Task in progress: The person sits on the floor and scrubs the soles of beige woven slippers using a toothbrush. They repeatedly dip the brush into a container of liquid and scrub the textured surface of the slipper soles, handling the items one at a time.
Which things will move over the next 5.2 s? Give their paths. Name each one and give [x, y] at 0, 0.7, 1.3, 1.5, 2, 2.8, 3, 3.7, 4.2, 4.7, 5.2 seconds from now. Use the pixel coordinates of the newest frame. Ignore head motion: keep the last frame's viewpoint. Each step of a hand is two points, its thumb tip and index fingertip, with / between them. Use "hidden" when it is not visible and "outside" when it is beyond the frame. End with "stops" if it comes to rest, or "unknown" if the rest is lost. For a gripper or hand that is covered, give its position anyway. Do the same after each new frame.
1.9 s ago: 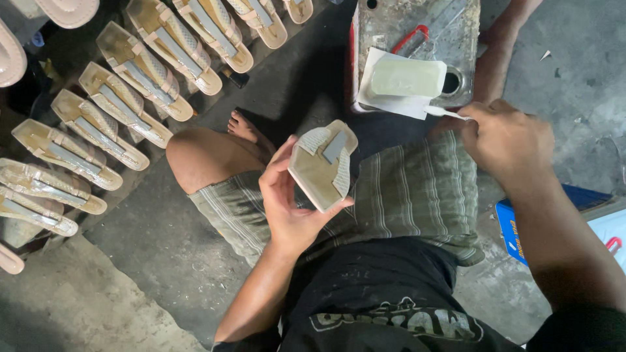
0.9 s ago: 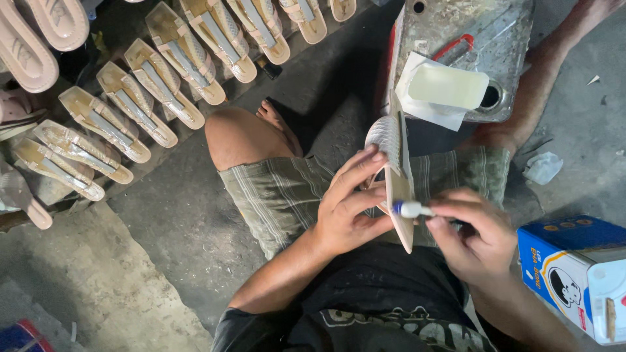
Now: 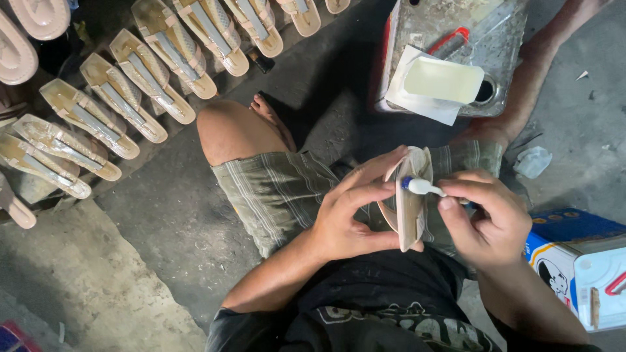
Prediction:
beige woven slipper: [409, 200] [404, 202] [401, 234] [404, 233] [372, 210] [398, 220] [396, 223] [397, 232] [376, 242] [365, 216] [360, 201]
white and blue toothbrush: [438, 192] [440, 201] [445, 213] [488, 232] [471, 96] [423, 186] [430, 208] [429, 188] [423, 176] [473, 95] [474, 146]
left hand: [412, 245]/[390, 181] [406, 253]/[391, 166] [391, 255]/[396, 165] [377, 206]/[390, 155] [344, 168]/[373, 163] [387, 216]/[383, 158] [387, 218]/[383, 159] [383, 231]/[387, 168] [349, 231]/[362, 173] [357, 220]/[344, 151] [350, 193]/[331, 137]
right hand: [440, 203]/[448, 193] [444, 196]/[451, 192] [453, 206]/[456, 201] [474, 209]/[478, 194] [466, 92]/[464, 87] [427, 192]/[432, 182] [435, 204]/[437, 196] [437, 191]/[440, 181] [422, 194]/[423, 181] [472, 97]/[475, 92] [475, 150]/[473, 144]

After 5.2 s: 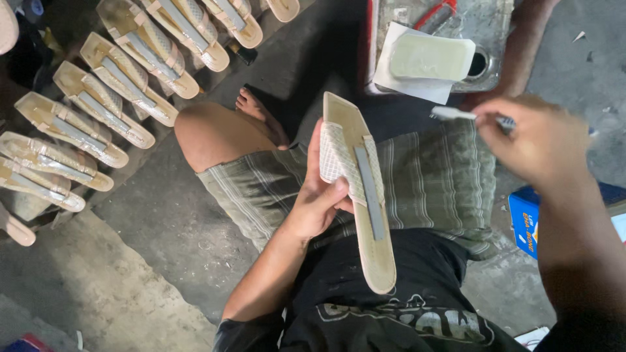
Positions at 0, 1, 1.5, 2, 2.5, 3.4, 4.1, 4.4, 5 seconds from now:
beige woven slipper: [358, 188] [400, 214] [388, 195] [368, 175] [361, 170] [406, 142] [349, 164] [361, 162] [362, 153]
white and blue toothbrush: [475, 116] [427, 174] [424, 181] [438, 210] [433, 210] [535, 172] [482, 84] [445, 164] [412, 197]
left hand: [346, 180]/[321, 122] [393, 229]/[377, 143] [381, 201]/[351, 124] [371, 188]/[327, 117] [362, 180]/[313, 113] [393, 163]/[377, 119] [372, 176]/[330, 153] [371, 178]/[348, 184] [373, 175]/[366, 178]
right hand: [476, 121]/[474, 115] [434, 174]/[435, 163] [427, 182]/[429, 173] [440, 206]/[443, 197] [437, 210]/[441, 199] [484, 165]/[498, 157] [482, 83]/[480, 80] [450, 167]/[443, 153] [418, 201]/[415, 193]

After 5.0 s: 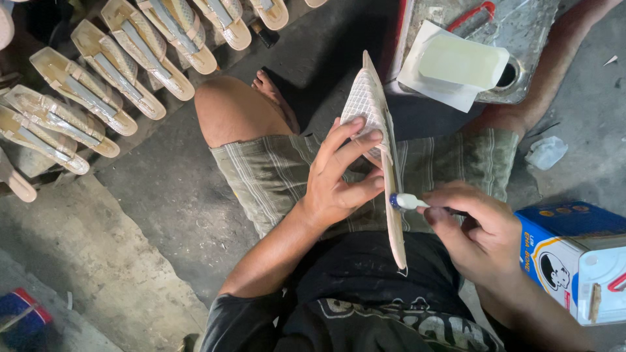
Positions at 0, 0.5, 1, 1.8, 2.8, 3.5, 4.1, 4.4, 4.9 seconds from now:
beige woven slipper: [381, 154] [386, 150] [407, 171] [416, 190] [406, 195] [378, 165] [412, 175] [411, 174] [400, 171]
white and blue toothbrush: [426, 205] [429, 219] [437, 191] [458, 170] [453, 194] [496, 77] [446, 166] [448, 207] [468, 188]
left hand: [389, 178]/[383, 180] [392, 164]/[382, 151] [409, 200]/[400, 154] [418, 248]/[410, 151] [399, 239]/[396, 136] [353, 154]/[369, 157] [392, 210]/[401, 196] [392, 213]/[402, 198] [376, 184]/[391, 177]
right hand: [433, 210]/[431, 201] [432, 222]/[434, 215] [443, 198]/[448, 187] [461, 173]/[467, 161] [465, 193]/[468, 185] [504, 83]/[499, 78] [449, 177]/[450, 166] [452, 200]/[455, 193] [471, 178]/[474, 168]

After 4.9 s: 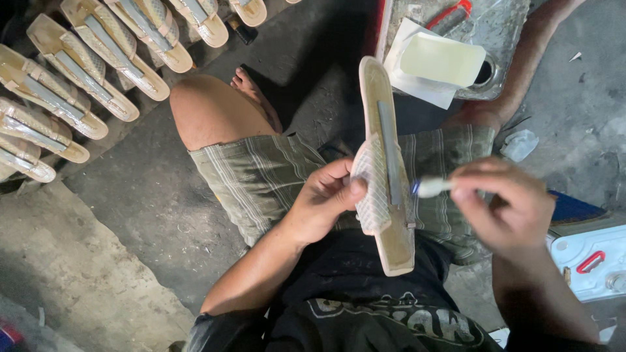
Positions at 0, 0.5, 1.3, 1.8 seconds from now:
beige woven slipper: [383, 170] [361, 159] [381, 161] [385, 163]
white and blue toothbrush: [450, 185] [467, 82] [420, 211] [422, 212]
left hand: [360, 185]/[375, 177] [346, 192]/[355, 166] [365, 212]/[375, 173] [368, 217]/[380, 178]
right hand: [452, 174]/[454, 164] [470, 92]/[468, 83] [422, 206]/[426, 200] [428, 207]/[430, 199]

